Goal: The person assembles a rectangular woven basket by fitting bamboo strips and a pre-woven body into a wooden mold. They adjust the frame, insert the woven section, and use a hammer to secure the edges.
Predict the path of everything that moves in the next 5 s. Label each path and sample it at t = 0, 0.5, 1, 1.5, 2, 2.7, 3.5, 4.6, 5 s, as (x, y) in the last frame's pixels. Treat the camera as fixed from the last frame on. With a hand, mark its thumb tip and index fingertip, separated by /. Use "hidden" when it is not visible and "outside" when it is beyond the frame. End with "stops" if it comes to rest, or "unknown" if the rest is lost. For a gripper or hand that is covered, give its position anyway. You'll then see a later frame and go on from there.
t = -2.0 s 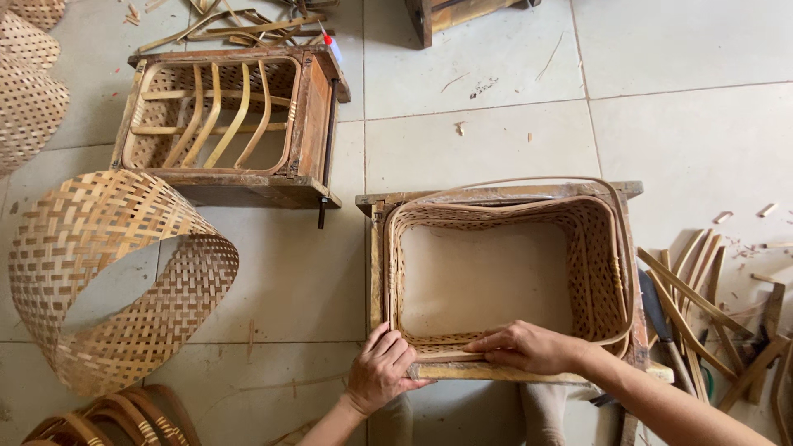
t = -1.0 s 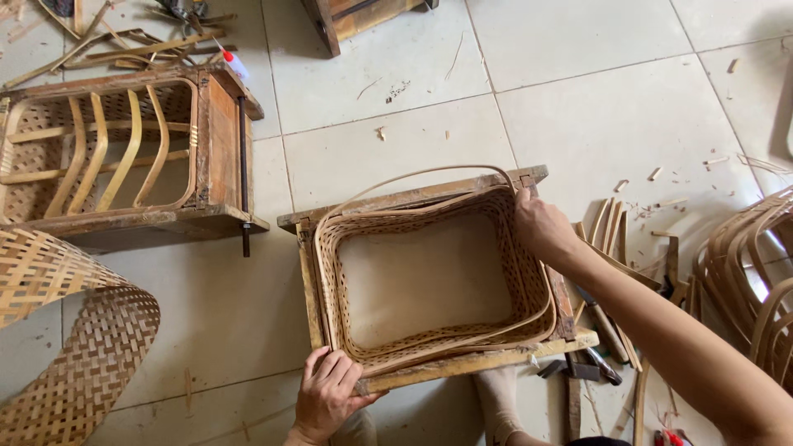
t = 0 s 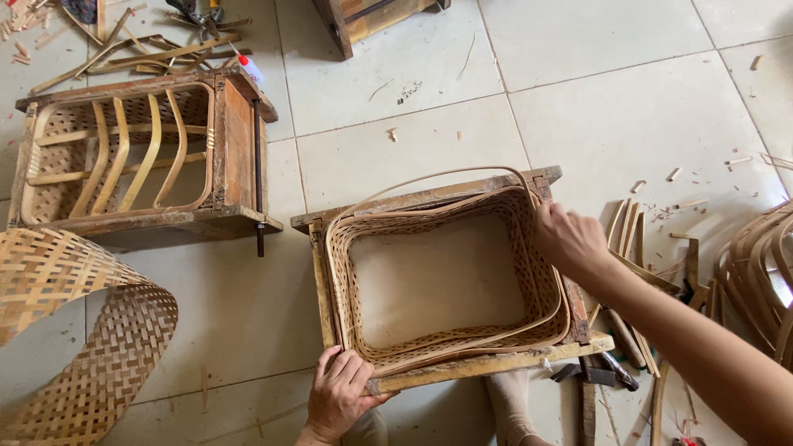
thin bamboo rim hoop: (548, 248) (556, 254) (560, 264) (560, 272) (558, 262) (562, 257) (552, 252) (546, 243) (548, 260)
left hand: (397, 391)/(366, 368) (395, 395)/(369, 370) (394, 398)/(368, 375) (392, 400)/(366, 377) (398, 405)/(367, 380) (436, 238)/(444, 197) (430, 208)/(437, 197) (445, 227)/(443, 228) (440, 226)/(438, 229)
right hand: (544, 231)/(549, 213) (565, 366)/(543, 326) (476, 368)/(466, 346) (551, 371)/(540, 324) (511, 325)/(493, 272) (452, 218)/(445, 204) (559, 286)/(569, 267) (558, 262)/(564, 264) (527, 200)/(549, 194)

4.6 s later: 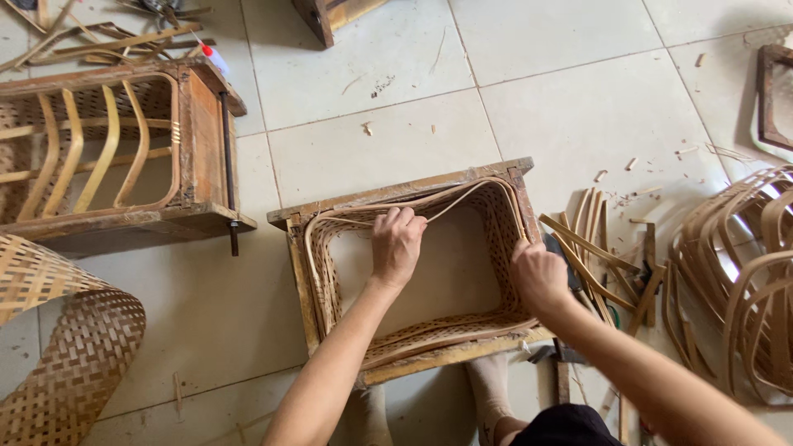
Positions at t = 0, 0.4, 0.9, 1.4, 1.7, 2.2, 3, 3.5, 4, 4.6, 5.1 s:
thin bamboo rim hoop: (523, 235) (527, 247) (546, 272) (544, 278) (526, 271) (527, 263) (485, 260) (499, 264) (512, 227) (552, 120) (555, 129)
left hand: (425, 223)/(423, 224) (420, 223)/(419, 225) (390, 241)/(397, 228) (319, 290)/(297, 275) (388, 262)/(405, 225) (417, 244)/(420, 243) (425, 251)/(426, 250) (409, 236)/(417, 233) (440, 220)/(417, 164) (445, 204)/(415, 169) (445, 200)/(417, 176)
right hand: (534, 253)/(539, 254) (503, 194)/(523, 187) (415, 242)/(409, 214) (419, 251)/(413, 239) (417, 251)/(412, 236) (340, 300)/(346, 279) (320, 286)/(320, 275) (318, 291)/(326, 275) (421, 325)/(424, 318) (416, 336)/(427, 325) (411, 329)/(422, 320)

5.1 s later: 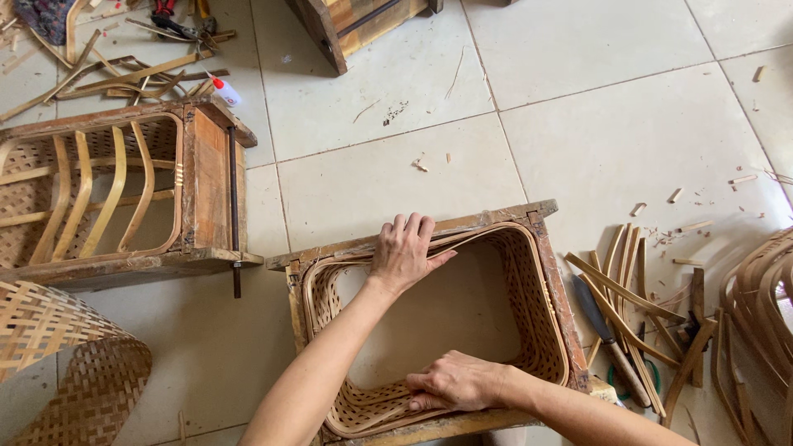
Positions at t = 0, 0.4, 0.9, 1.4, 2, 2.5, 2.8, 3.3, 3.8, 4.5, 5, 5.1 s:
wooden mold with woven basket body: (431, 328) (431, 328) (431, 328) (431, 328) (431, 328) (409, 306) (396, 264) (413, 283) (378, 285) (409, 270) (422, 315) (422, 326)
thin bamboo rim hoop: (549, 300) (549, 344) (546, 349) outside (554, 438) (646, 419) stops
wooden-handled knife: (607, 337) (607, 337) (607, 337) (607, 337) (607, 337) (607, 337) (607, 337) (607, 337) (578, 331) (585, 365) (595, 337) (591, 357)
left hand: (454, 254)/(424, 227) (446, 274)/(423, 231) (450, 402)/(447, 395) (344, 429)/(348, 427) (363, 438)/(375, 417) (366, 404)/(384, 357) (385, 367)/(410, 328) (437, 387)/(449, 374) (356, 383)/(381, 315) (393, 365)/(412, 304) (494, 389)/(470, 342) (502, 303)/(488, 296)
right hand: (411, 408)/(426, 392) (454, 402)/(449, 376) (557, 392)/(561, 377) (449, 412)/(439, 391) (455, 413)/(445, 400) (556, 414)/(554, 372) (549, 395)/(550, 365) (635, 398)/(643, 389) (577, 335)/(589, 318) (584, 335)/(569, 324) (594, 322)/(599, 320) (579, 321)/(586, 322)

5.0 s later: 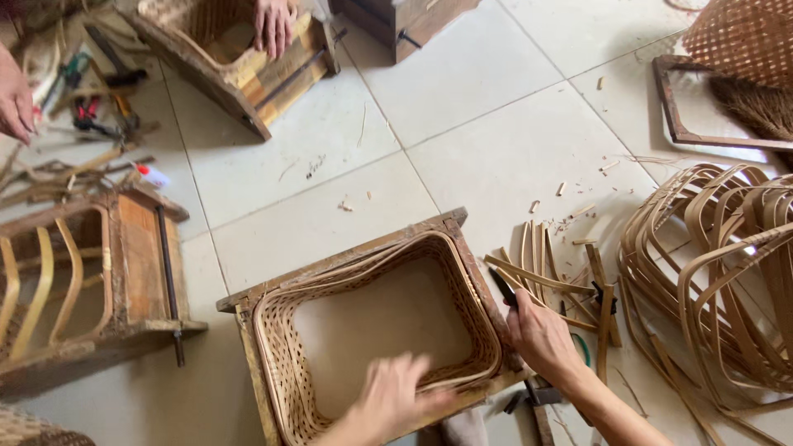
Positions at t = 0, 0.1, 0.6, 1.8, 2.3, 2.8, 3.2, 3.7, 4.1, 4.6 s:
wooden mold with woven basket body: (374, 337) (376, 348) (376, 348) (376, 348) (376, 348) (372, 342) (349, 324) (352, 352) (348, 423) (268, 401)
thin bamboo rim hoop: (477, 291) (477, 291) (466, 290) (473, 293) (475, 297) (454, 425) stops
wooden-handled knife: (520, 322) (518, 340) (508, 337) (524, 348) (536, 356) (575, 401) (580, 416) stops
curved bamboo strip: (603, 337) (603, 337) (603, 337) (603, 337) (603, 337) (603, 337) (613, 358) (603, 377) (595, 373) (367, 427)
left hand: (444, 388)/(420, 353) (438, 307)/(430, 307) (468, 264)/(445, 264) (470, 285)/(444, 258) (471, 291)/(447, 261) (475, 417)/(476, 368) (419, 409)/(443, 364) (397, 439)/(408, 427) outside (239, 371)/(265, 365)
right hand: (512, 306)/(517, 304) (501, 309)/(509, 309) (490, 303)/(499, 308) (511, 337)/(517, 340) (510, 338)/(513, 348) (565, 387)/(570, 380) (582, 360)/(592, 360) (594, 378)/(608, 379) (562, 331)/(580, 318) (271, 336)/(287, 346)

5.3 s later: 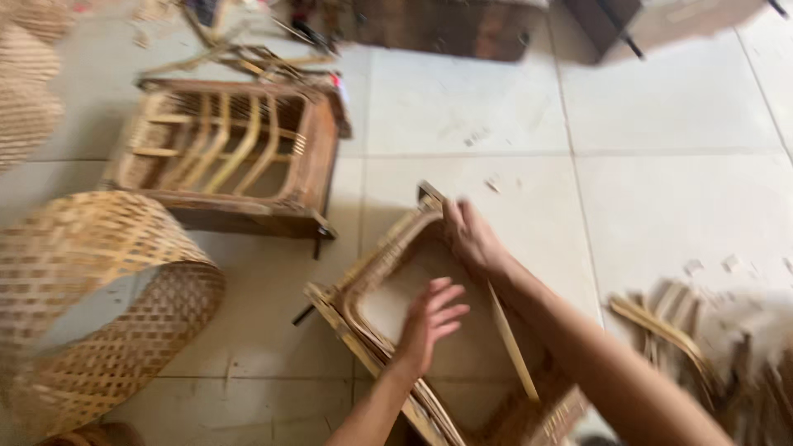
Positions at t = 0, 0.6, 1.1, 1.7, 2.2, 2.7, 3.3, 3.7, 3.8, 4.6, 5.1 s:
curved bamboo strip: (502, 325) (507, 283) (505, 283) (510, 313) (508, 323) (479, 278) stops
curved bamboo strip: hidden hidden hidden hidden hidden hidden (686, 258) (684, 242) (676, 225) (537, 391) (524, 380)
left hand: (432, 285)/(447, 280) (530, 305)/(533, 290) (521, 299)/(523, 303) (518, 305)/(517, 303) (508, 318)/(512, 325) (503, 284)/(496, 293) (515, 424)/(509, 392) (516, 427)/(505, 410) (516, 430)/(506, 409) (531, 379)/(531, 377) (526, 371)/(528, 368)
right hand: (444, 206)/(445, 213) (428, 178)/(443, 188) (429, 181)/(438, 189) (433, 241)/(432, 228) (425, 251)/(421, 239) (525, 201)/(523, 191) (663, 261)/(675, 267) (666, 259)/(686, 257) (665, 233)/(687, 221) (435, 233)/(448, 235) (418, 238)/(430, 238)

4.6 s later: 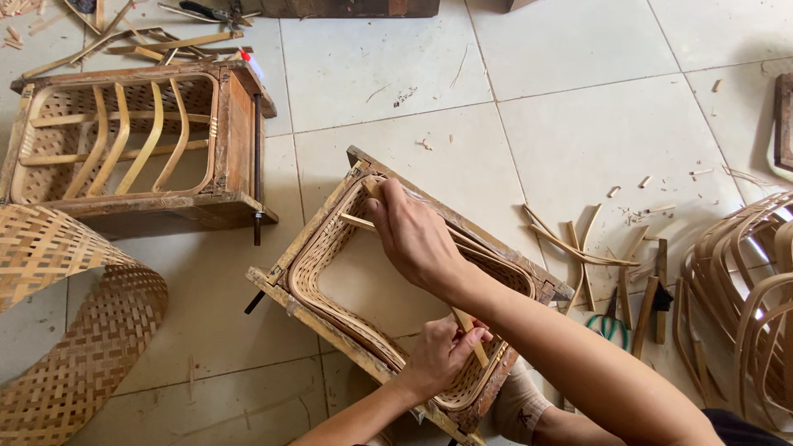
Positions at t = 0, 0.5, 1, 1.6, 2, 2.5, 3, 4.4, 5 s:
wooden mold with woven basket body: (409, 295) (409, 295) (409, 295) (409, 295) (409, 295) (415, 250) (442, 257) (452, 272) (449, 276)
curved bamboo strip: (456, 310) (449, 307) (451, 332) (449, 321) (452, 246) stops
small hammer: (565, 374) (565, 374) (565, 374) (565, 374) (565, 374) (565, 374) (565, 374) (362, 264) (391, 311)
left hand: (479, 327)/(481, 327) (475, 322)/(477, 320) (467, 322)/(466, 322) (462, 315)/(457, 328) (398, 366)/(406, 321) (372, 339)/(397, 290) (450, 344)/(449, 294) (358, 319)/(337, 285) (371, 345)/(339, 288)
right hand: (371, 202)/(385, 205) (358, 211)/(371, 211) (367, 263)/(363, 247) (359, 262)/(359, 248) (555, 342)/(556, 340) (509, 292)/(499, 279) (589, 365)/(606, 362) (404, 296)/(369, 264) (435, 341)/(396, 312)

